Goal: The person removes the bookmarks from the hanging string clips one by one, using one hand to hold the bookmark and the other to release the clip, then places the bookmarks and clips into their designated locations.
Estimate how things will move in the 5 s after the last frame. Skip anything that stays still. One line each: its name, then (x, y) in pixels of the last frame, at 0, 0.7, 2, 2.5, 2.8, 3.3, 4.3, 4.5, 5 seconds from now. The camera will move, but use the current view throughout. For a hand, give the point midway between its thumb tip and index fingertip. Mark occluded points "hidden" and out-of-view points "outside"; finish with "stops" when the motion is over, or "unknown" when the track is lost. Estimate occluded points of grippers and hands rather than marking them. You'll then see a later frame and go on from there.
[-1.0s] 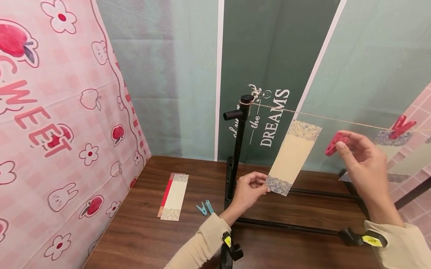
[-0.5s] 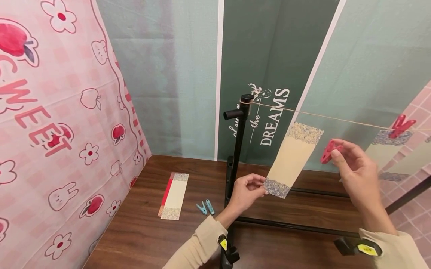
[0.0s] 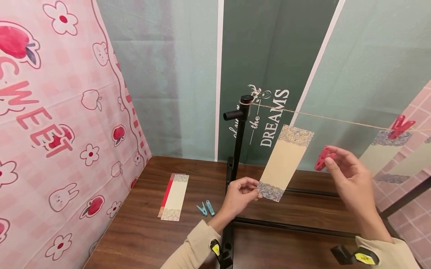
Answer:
cream bookmark with patterned ends: (286, 163) (277, 168) (248, 171) (237, 174) (229, 175) (217, 178) (199, 179) (197, 181) (190, 185)
red clothespin: (323, 158) (313, 162) (286, 174) (281, 181) (280, 184) (270, 190) (245, 199) (243, 202) (237, 205)
left hand: (265, 191) (257, 194) (233, 200) (224, 202) (219, 204) (206, 206) (190, 208) (188, 209) (180, 213)
right hand: (333, 156) (322, 162) (291, 178) (287, 184) (285, 188) (274, 194) (249, 204) (246, 206) (240, 209)

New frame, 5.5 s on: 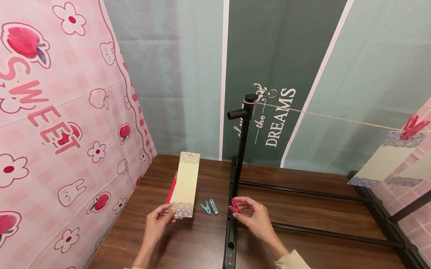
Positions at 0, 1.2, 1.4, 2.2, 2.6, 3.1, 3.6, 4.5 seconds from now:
cream bookmark with patterned ends: (185, 185) (179, 189) (179, 190) (179, 194) stops
red clothespin: (234, 205) (225, 205) (224, 205) (221, 205) (216, 206) (213, 205) (210, 207) (209, 210)
left hand: (176, 211) (170, 213) (170, 213) (169, 214) (169, 215) stops
right hand: (238, 210) (230, 210) (229, 209) (225, 209) (221, 210) (217, 209) (214, 212) (215, 215)

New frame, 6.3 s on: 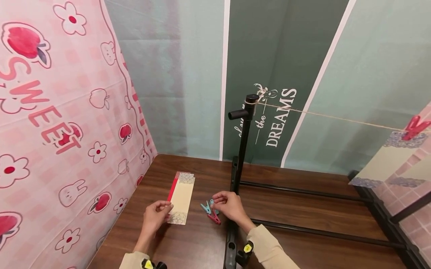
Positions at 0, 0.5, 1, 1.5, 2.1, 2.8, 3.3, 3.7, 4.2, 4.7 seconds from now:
left hand: (174, 207) (182, 199) (197, 194) (214, 194) (240, 185) (275, 176) (298, 174) (313, 166) (337, 163) (356, 166)
right hand: (217, 205) (220, 201) (229, 196) (243, 192) (263, 186) (299, 175) (330, 169) (351, 164) (382, 149) (411, 139)

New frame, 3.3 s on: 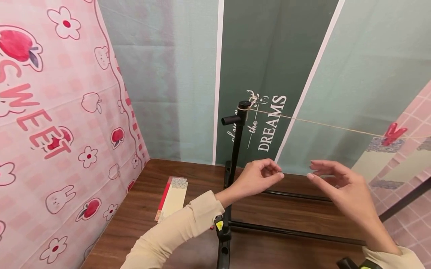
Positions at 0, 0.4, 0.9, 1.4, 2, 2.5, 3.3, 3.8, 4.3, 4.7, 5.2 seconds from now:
left hand: (288, 177) (302, 169) (324, 166) (342, 169) (353, 170) (360, 170) (360, 176) (360, 180) (360, 183) (363, 186) (366, 193)
right hand: (317, 172) (337, 167) (364, 153) (389, 143) (402, 133) (419, 129) (417, 128) (408, 128) (404, 132) (404, 129) (402, 129)

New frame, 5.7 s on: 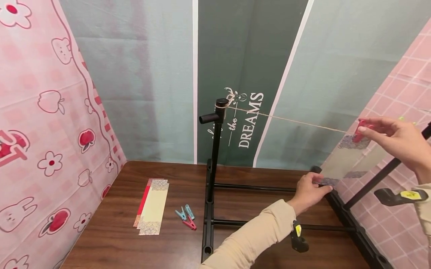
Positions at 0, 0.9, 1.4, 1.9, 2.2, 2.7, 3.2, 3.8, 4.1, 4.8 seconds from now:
pale green bookmark with blue patterned ends: (342, 161) (345, 163) (347, 163) (348, 161) (346, 159) (343, 160) (332, 158) (328, 160) (325, 159) (315, 157)
red clothespin: (361, 131) (365, 130) (368, 128) (371, 127) (372, 124) (376, 121) (376, 118) (366, 123) (362, 125) (357, 134)
left hand: (336, 185) (330, 183) (332, 183) (331, 181) (329, 179) (324, 178) (315, 175) (312, 179) (310, 179) (300, 177)
right hand: (369, 129) (373, 128) (376, 124) (385, 121) (383, 117) (387, 113) (388, 110) (378, 116) (375, 118) (370, 126)

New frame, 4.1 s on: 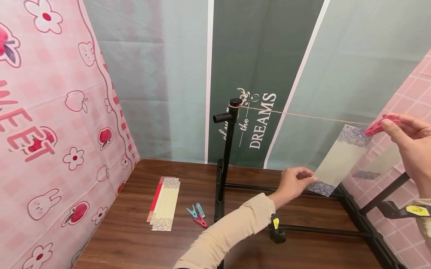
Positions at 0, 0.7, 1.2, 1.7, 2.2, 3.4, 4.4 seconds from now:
pale green bookmark with blue patterned ends: (339, 160) (329, 157) (324, 159) (312, 157) (306, 159) (289, 171) (268, 177)
red clothespin: (379, 126) (374, 134) (370, 138) (365, 143) (357, 149) (329, 170) (313, 180)
left hand: (324, 180) (314, 177) (308, 179) (298, 179) (293, 182) (276, 193) (256, 200)
right hand: (394, 118) (388, 126) (383, 133) (377, 138) (365, 150) (333, 174) (316, 183)

